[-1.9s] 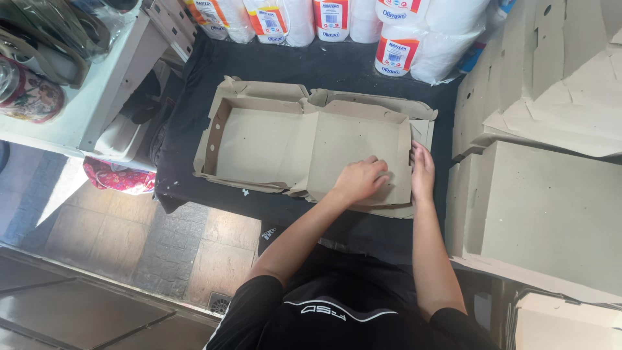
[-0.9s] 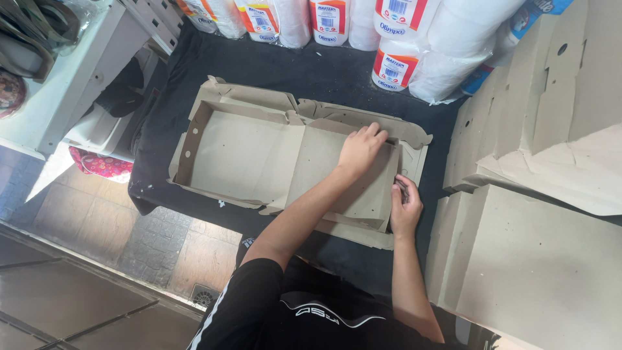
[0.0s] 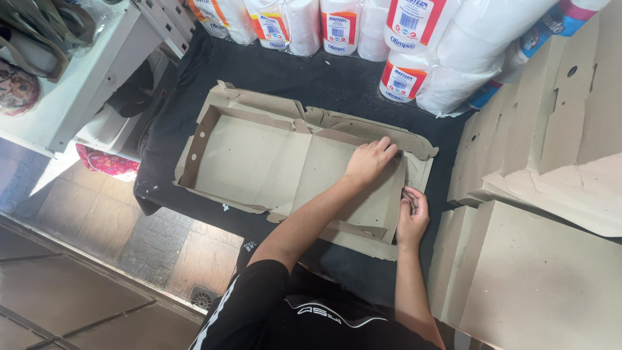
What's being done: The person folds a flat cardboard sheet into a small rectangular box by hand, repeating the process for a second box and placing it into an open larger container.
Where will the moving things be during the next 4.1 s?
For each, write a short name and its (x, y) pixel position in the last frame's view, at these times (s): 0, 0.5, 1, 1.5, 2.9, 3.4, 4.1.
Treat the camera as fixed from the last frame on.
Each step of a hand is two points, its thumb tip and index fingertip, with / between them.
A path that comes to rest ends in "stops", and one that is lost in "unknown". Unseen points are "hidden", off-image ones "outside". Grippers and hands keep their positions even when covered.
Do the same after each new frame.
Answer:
left hand: (388, 153)/(390, 153) (388, 154)/(392, 151) (386, 150)/(389, 146) (403, 154)/(396, 152) (396, 153)/(399, 151) (393, 154)/(396, 151) (386, 149)/(385, 151)

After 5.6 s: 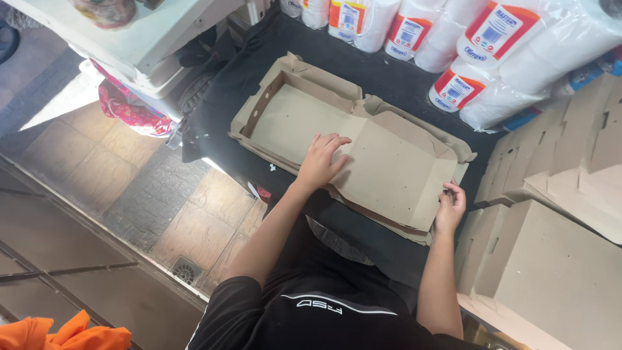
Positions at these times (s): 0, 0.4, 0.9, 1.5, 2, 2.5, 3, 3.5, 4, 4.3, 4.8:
brown cardboard clamshell box: (348, 154) (331, 151) (335, 158) (341, 159) (343, 157) stops
left hand: (346, 159)/(352, 142) (278, 160)/(278, 151) (238, 153)/(237, 144) (248, 129)/(245, 131) (245, 129)/(246, 129) (246, 129)/(247, 129) (254, 117)/(251, 110) (269, 94)/(271, 90) (270, 93)/(272, 89) (274, 93)/(272, 85) (260, 103)/(262, 75)
right hand: (441, 195)/(445, 185) (428, 196)/(429, 182) (387, 173)/(383, 167) (297, 171)/(293, 161) (292, 180)/(292, 168) (289, 180)/(291, 170) (288, 180)/(291, 169) (291, 178)/(293, 168) stops

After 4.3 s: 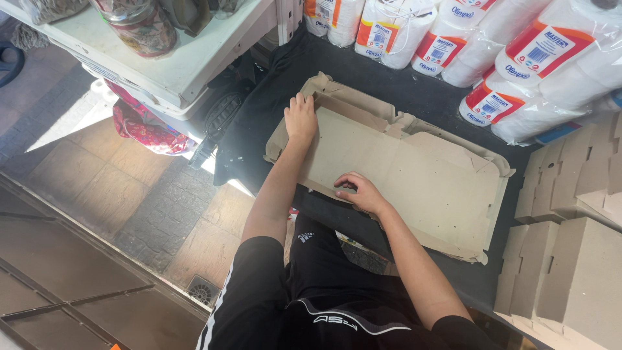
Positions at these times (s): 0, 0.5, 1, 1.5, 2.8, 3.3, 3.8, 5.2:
left hand: (311, 110)/(309, 102) (297, 119)/(301, 92) (300, 143)/(303, 128) (318, 178)/(308, 160) (317, 168)/(313, 159) (312, 170)/(299, 153) (388, 200)/(384, 183) (404, 224)/(404, 210)
right hand: (334, 193)/(335, 184) (336, 193)/(337, 184) (336, 196)/(337, 186) (335, 211)/(335, 194) (353, 189)/(352, 190) (349, 208)/(345, 193) (395, 203)/(392, 194) (459, 241)/(470, 230)

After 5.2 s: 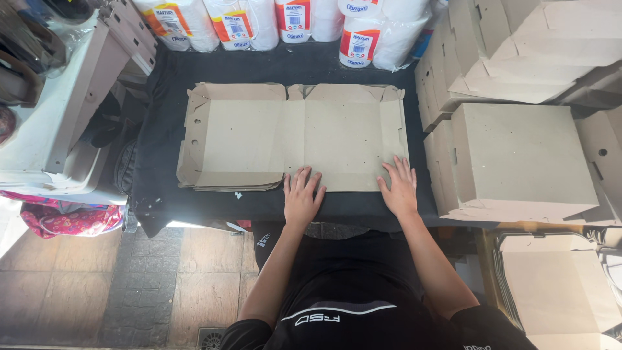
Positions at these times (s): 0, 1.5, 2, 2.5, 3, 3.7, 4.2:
brown cardboard clamshell box: hidden (533, 157) (530, 159) (527, 163) (523, 168) (526, 169) (537, 167)
left hand: (325, 187)/(320, 174) (378, 219)/(384, 211) (376, 218)/(382, 211) (377, 222)/(383, 215) (387, 225)/(392, 217) (459, 191)/(450, 172) (481, 182)/(454, 160)
right hand: (379, 177)/(384, 163) (465, 207)/(494, 190) (466, 206)/(496, 192) (463, 207)/(491, 192) (456, 204)/(476, 185) (468, 207)/(478, 197) (470, 216)/(476, 205)

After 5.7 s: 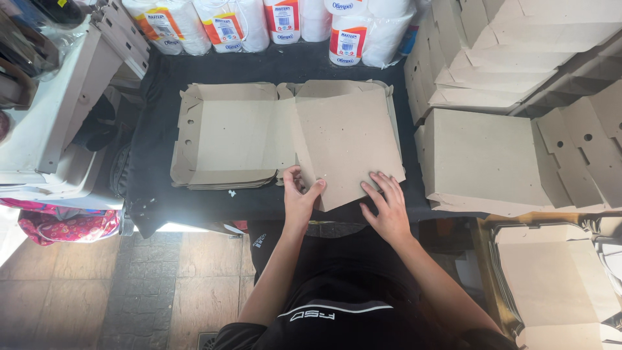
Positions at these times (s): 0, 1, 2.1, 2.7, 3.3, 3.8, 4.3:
brown cardboard clamshell box: (347, 144) (326, 146) (328, 147) (316, 148) (309, 149) (306, 152) (296, 156)
left hand: (324, 182)/(300, 169) (318, 170)/(312, 145) (225, 177)/(232, 152) (323, 203)/(320, 185) (320, 200)/(321, 198) (322, 193)/(319, 191) (303, 144)/(295, 135)
right hand: (362, 201)/(361, 181) (329, 206)/(356, 173) (391, 171)/(400, 156) (342, 177)/(372, 152) (330, 188)/(356, 157) (332, 193)/(364, 159) (323, 201)/(361, 162)

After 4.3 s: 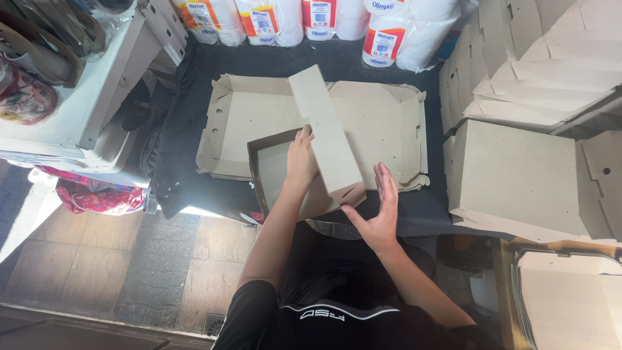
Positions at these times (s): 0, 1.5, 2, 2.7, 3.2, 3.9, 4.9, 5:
brown cardboard clamshell box: (321, 156) (339, 147) stops
left hand: (329, 144)/(321, 133) (358, 177)/(365, 171) (378, 180)/(387, 180) (384, 182)/(386, 180) (390, 190)/(387, 182) (385, 190)/(385, 180) (386, 205)/(384, 172) (385, 203)/(387, 169)
right hand: (344, 203)/(388, 169) (368, 192)/(394, 165) (353, 198)/(395, 168) (353, 197)/(395, 168) (356, 199)/(393, 171) (357, 196)/(392, 172) (361, 198)/(391, 173) (361, 197)/(391, 173)

